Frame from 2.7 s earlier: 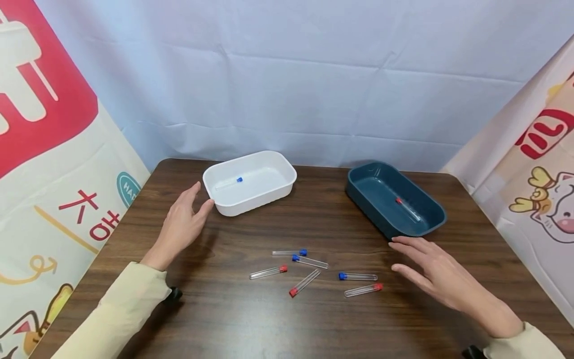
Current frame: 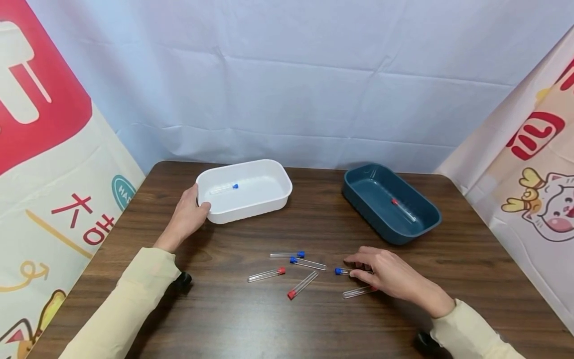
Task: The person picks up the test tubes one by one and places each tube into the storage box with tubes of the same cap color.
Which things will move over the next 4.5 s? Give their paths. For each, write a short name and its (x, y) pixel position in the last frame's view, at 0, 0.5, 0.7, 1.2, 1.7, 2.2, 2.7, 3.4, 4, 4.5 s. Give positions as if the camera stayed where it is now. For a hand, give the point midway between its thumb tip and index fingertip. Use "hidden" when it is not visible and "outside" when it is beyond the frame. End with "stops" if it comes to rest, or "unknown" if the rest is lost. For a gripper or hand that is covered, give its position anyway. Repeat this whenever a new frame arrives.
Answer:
white plastic storage box: (244, 190) (242, 192) (242, 195) (242, 198) (243, 201) (244, 203) stops
blue-capped test tube: (353, 273) (354, 267) (354, 265) (353, 261) (353, 257) (352, 255) (351, 253) stops
left hand: (207, 192) (205, 193) (205, 193) (204, 196) (205, 199) (205, 202) (205, 203) stops
right hand: (353, 267) (354, 262) (354, 261) (355, 258) (355, 255) (353, 252) (353, 249) (353, 244) stops

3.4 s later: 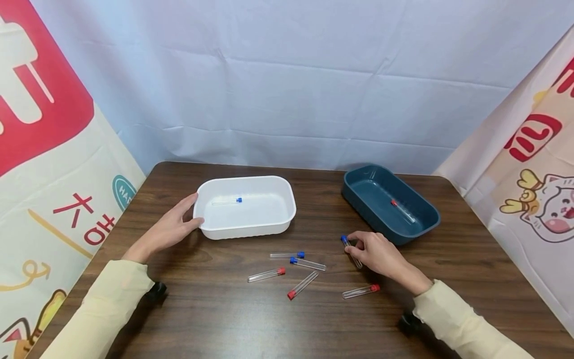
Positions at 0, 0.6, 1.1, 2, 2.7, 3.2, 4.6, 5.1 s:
blue-capped test tube: (352, 252) (352, 251) (353, 249) (353, 250) (353, 249) (351, 246) (336, 216) (323, 207)
right hand: (352, 244) (353, 241) (353, 244) (356, 250) (356, 251) (353, 247) (339, 217) (326, 207)

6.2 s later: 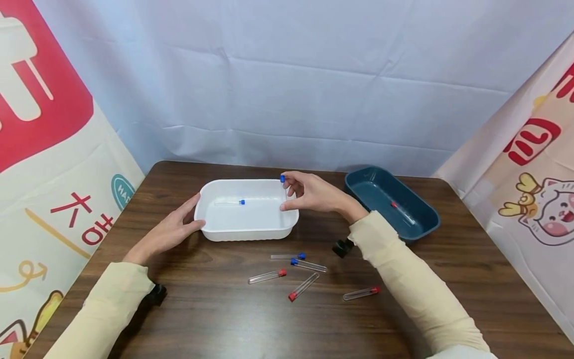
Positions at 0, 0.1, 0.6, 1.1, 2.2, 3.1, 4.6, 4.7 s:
blue-capped test tube: (284, 189) (279, 189) (265, 192) (256, 195) (251, 211) stops
right hand: (288, 193) (283, 192) (269, 195) (261, 196) (256, 198) (272, 189) (324, 217) (326, 221)

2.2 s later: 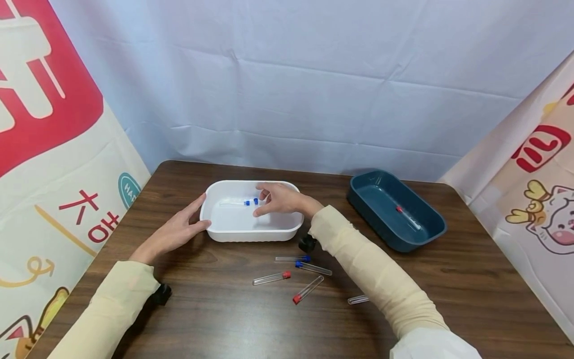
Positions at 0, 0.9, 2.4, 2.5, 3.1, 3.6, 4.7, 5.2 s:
right hand: (262, 199) (278, 190) (330, 219) (332, 224) (330, 245) (326, 259) (324, 267) (330, 269)

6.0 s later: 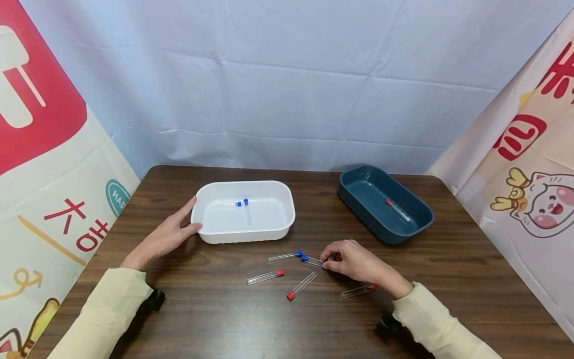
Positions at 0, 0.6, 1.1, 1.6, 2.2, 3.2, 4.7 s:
blue-capped test tube: (318, 263) (323, 258) (323, 254) (324, 249) stops
right hand: (329, 263) (334, 260) (333, 257) (333, 253) (331, 251) stops

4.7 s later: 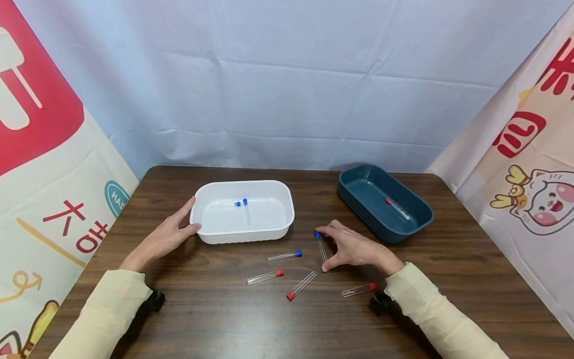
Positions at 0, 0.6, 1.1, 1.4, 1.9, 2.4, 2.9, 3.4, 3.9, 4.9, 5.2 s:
blue-capped test tube: (321, 248) (324, 246) (322, 241) (319, 235) (310, 223) (301, 214) (291, 200) (279, 190) (269, 186) (261, 193) (259, 194)
right hand: (326, 249) (327, 248) (326, 243) (322, 236) (314, 226) (305, 217) (295, 203) (283, 194) (273, 189) (265, 195) (263, 195)

